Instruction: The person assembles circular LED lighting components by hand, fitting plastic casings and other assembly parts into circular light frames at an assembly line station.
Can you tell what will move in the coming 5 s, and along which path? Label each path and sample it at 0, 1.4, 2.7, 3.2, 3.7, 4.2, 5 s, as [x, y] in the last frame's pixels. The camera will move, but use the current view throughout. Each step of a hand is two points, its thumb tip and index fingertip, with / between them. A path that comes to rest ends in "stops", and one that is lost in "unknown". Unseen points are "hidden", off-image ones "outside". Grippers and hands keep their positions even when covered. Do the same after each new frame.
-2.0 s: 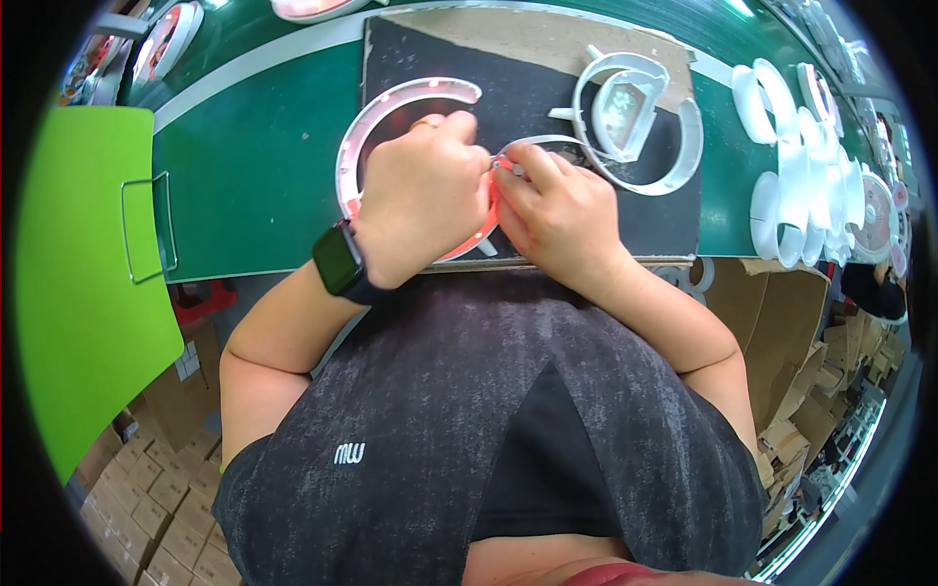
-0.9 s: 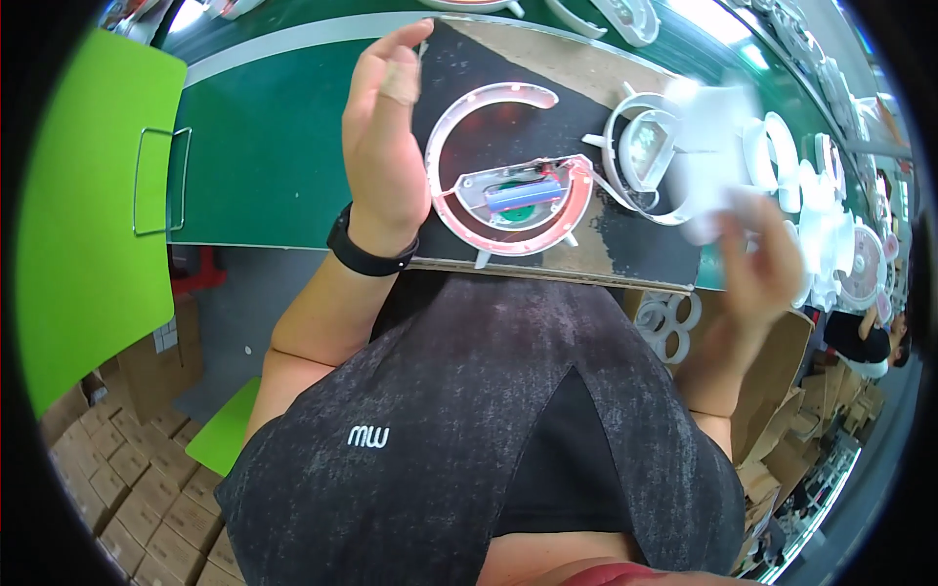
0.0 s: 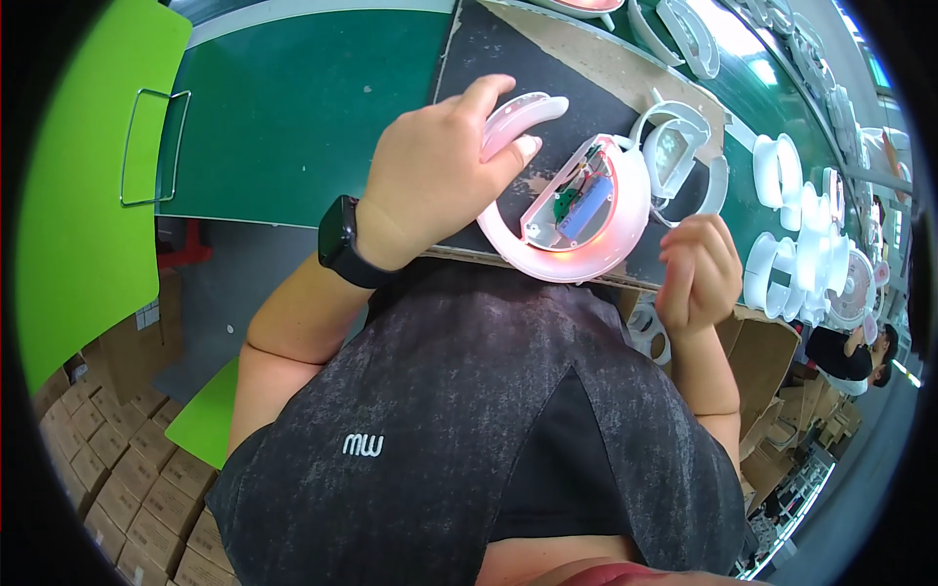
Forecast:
circular LED lamp housing with battery: [564, 198] [587, 227] [582, 231] [592, 188] [609, 192] [534, 144] outside
white ring frame with clock display: [676, 160] [676, 160] [676, 160] [676, 160] [676, 160] [676, 151] outside
translucent C-shaped diffuser casing: [564, 256] [571, 281] [567, 291] [568, 254] [583, 253] [515, 210] outside
left hand: [534, 149]/[508, 88] [568, 144]/[554, 124] [598, 172]/[583, 157] [569, 178]/[551, 136] [575, 216]/[544, 134] [478, 127]/[448, 73] outside
right hand: [640, 257]/[662, 255] [635, 209]/[640, 208] [646, 200]/[640, 181] [673, 175]/[664, 152] [698, 219]/[695, 171] [675, 193]/[690, 223] [612, 19]/outside

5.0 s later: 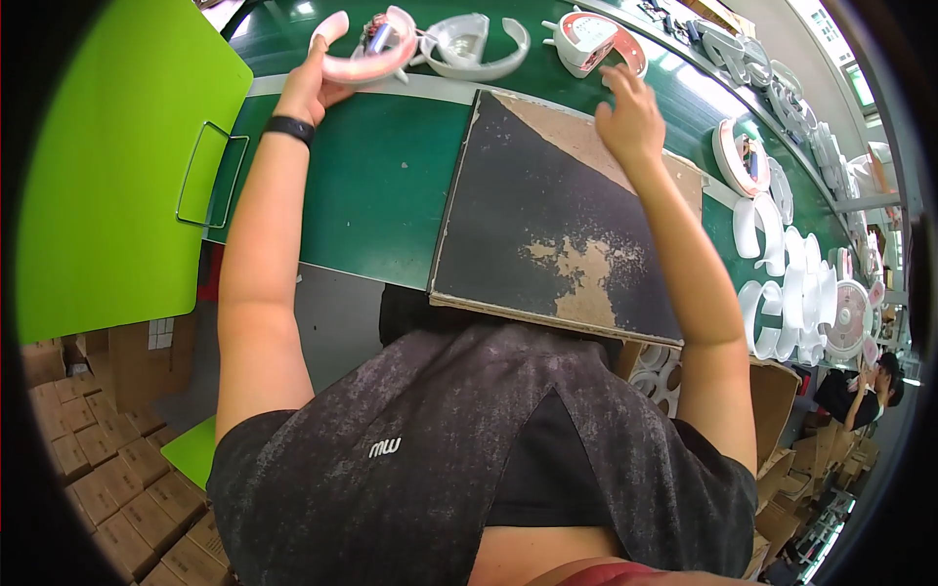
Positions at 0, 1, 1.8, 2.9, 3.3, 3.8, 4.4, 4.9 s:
circular LED lamp housing with battery: [369, 47] [541, 85] stops
white ring frame with clock display: [472, 47] [634, 100] stops
circular LED lamp housing with battery: [589, 41] [575, 152] [505, 237] [518, 247] [520, 243] [530, 245] [543, 252] [543, 252]
white ring frame with clock display: [623, 51] [621, 169] [662, 234] stops
translucent C-shaped diffuser casing: [758, 231] [758, 231] [758, 231] [758, 231] [758, 231] [761, 234] [656, 170] [580, 194]
left hand: [323, 34]/[339, 54] [600, 234]/[599, 155] [569, 270]/[577, 242] [559, 246]/[548, 247] [565, 253]/[561, 251] [560, 242]/[591, 224] [547, 146]/[564, 129] [533, 220]/[554, 197]
right hand: [602, 106]/[604, 78] [626, 172]/[628, 139] [589, 272]/[590, 262] [576, 266]/[581, 258] [579, 274]/[586, 265] [749, 215]/[762, 206] [694, 236]/[697, 221] [588, 329]/[638, 267]

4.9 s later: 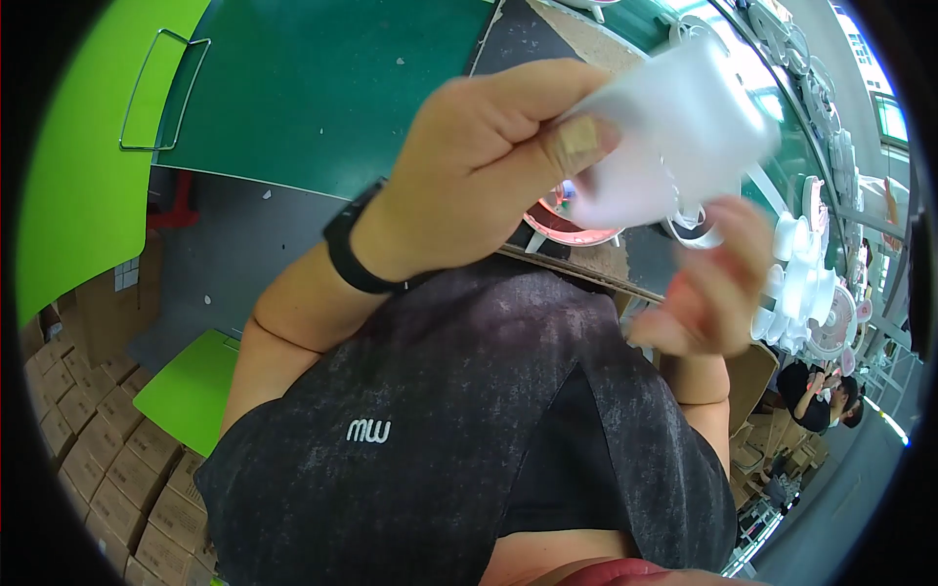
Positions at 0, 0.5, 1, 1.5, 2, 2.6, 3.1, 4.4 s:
circular LED lamp housing with battery: [569, 212] [569, 212] [589, 176] [593, 193] [595, 221] [603, 224] [624, 232] [679, 130]
white ring frame with clock display: [692, 223] [692, 223] [692, 223] [692, 223] [692, 223] [692, 223] [692, 223] [733, 163]
translucent C-shaped diffuser casing: [670, 135] [570, 197] [546, 176] [557, 242] [558, 275] [563, 278] [582, 295] [582, 155]
left hand: [602, 153]/[626, 127] [565, 148]/[586, 128] [500, 89]/[534, 71] [574, 94]/[565, 82] [622, 147]/[614, 133] [597, 151]/[596, 131] [619, 176]/[608, 167] [655, 81]/[640, 74]
right hand: [632, 302]/[713, 245] [609, 273]/[610, 227] [589, 242]/[569, 204] [623, 276]/[640, 246] [643, 207]/[636, 197] [641, 208]/[647, 187] [668, 208]/[644, 186] [768, 222]/[790, 191]

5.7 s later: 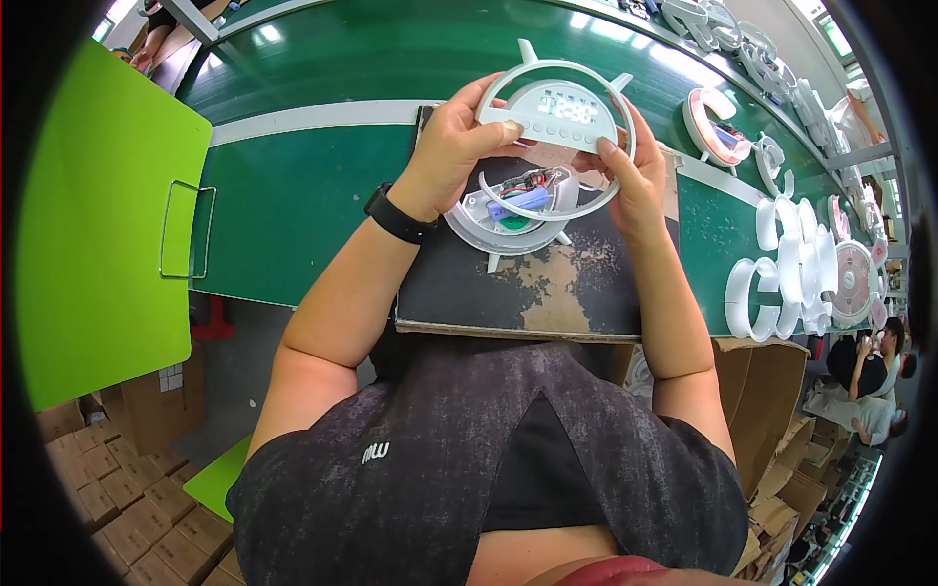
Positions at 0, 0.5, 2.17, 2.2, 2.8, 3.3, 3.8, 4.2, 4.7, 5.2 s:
circular LED lamp housing with battery: [510, 205] [510, 205] [510, 205] [510, 205] [510, 205] [510, 205] [510, 205] [510, 205] [510, 205] [486, 203]
white ring frame with clock display: [557, 132] [558, 133] [570, 136] [570, 136] [566, 138] [561, 138] [552, 137] [506, 131] [454, 131] [446, 155]
translucent C-shaped diffuser casing: [500, 237] [500, 237] [500, 237] [500, 237] [500, 237] [500, 237] [500, 237] [500, 237] [500, 237] [465, 231]
left hand: [515, 126]/[516, 78] [520, 127]/[514, 84] [528, 137]/[521, 78] [527, 138]/[520, 78] [525, 136]/[518, 89] [523, 135]/[518, 96] [528, 128]/[522, 92] [461, 68]/[481, 82] [432, 65]/[449, 85] [422, 59]/[433, 65]
right hand: [603, 140]/[609, 95] [602, 146]/[611, 95] [610, 157]/[624, 97] [611, 157]/[625, 97] [608, 159]/[627, 96] [603, 156]/[617, 99] [606, 152]/[616, 97] [616, 132]/[609, 96] [514, 257]/[526, 175] [507, 271]/[507, 238]

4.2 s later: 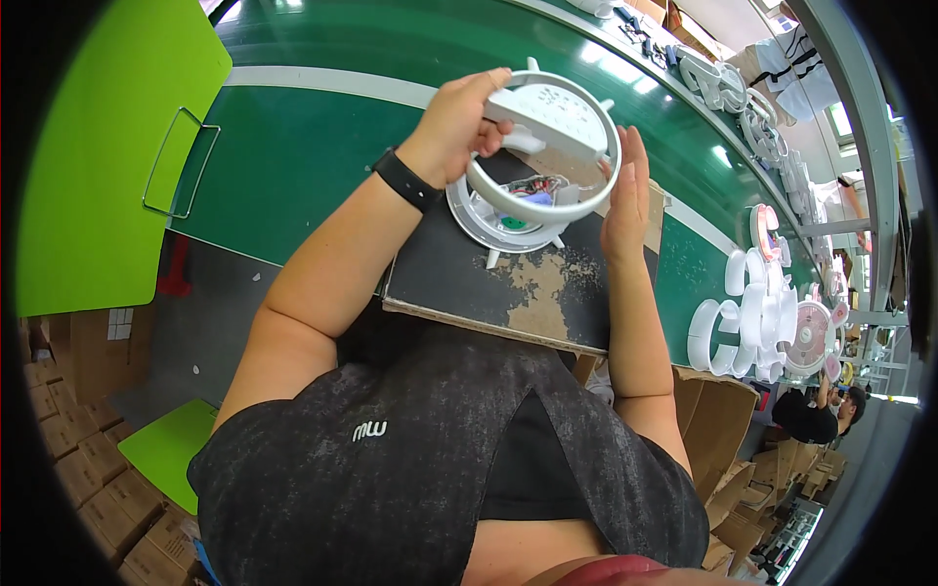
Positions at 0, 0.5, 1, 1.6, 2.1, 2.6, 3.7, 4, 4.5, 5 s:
circular LED lamp housing with battery: [513, 202] [513, 202] [498, 202] [494, 30] outside outside outside outside outside hidden
white ring frame with clock display: [542, 139] [492, 128] [494, 138] outside outside outside outside outside outside hidden
translucent C-shaped diffuser casing: [501, 234] [501, 234] [472, 224] [481, 40] outside outside outside outside hidden hidden
left hand: [506, 73]/[517, 91] [477, 63]/[484, 87] [478, 55]/[482, 63] [520, 104]/[525, 103] [550, 145]/[554, 142] [552, 147]/[554, 148] [550, 169]/[553, 170] [540, 157]/[540, 151] [545, 179]/[549, 162] [618, 302]/[641, 299]
right hand: [626, 164]/[624, 132] [517, 255]/[547, 183] [500, 271]/[508, 239] [503, 69]/[502, 39] outside outside [559, 193]/[560, 166] [566, 295]/[576, 273] [640, 379]/[646, 375] [517, 438]/[518, 441]

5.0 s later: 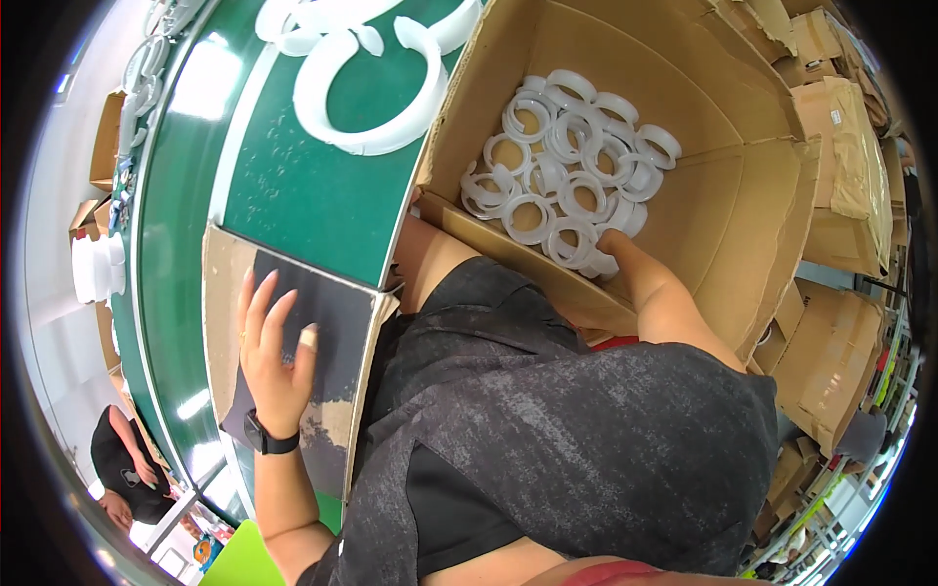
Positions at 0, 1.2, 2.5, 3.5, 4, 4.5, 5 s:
translucent C-shaped diffuser casing: [594, 252] [598, 253] [589, 149] [431, 139] [362, 271] [238, 129] [214, 131]
left hand: [305, 333]/[296, 298] [440, 295]/[436, 268] [431, 276]/[393, 181] [381, 251]/[366, 178] [347, 294]/[229, 216] [193, 151]/[213, 131] [157, 196]/[175, 151]
right hand: [597, 244]/[604, 239] [583, 220]/[588, 218] [697, 160]/[730, 152] [541, 110]/[563, 77] [491, 192]/[471, 154] [577, 234]/[589, 226] [569, 257]/[582, 230]

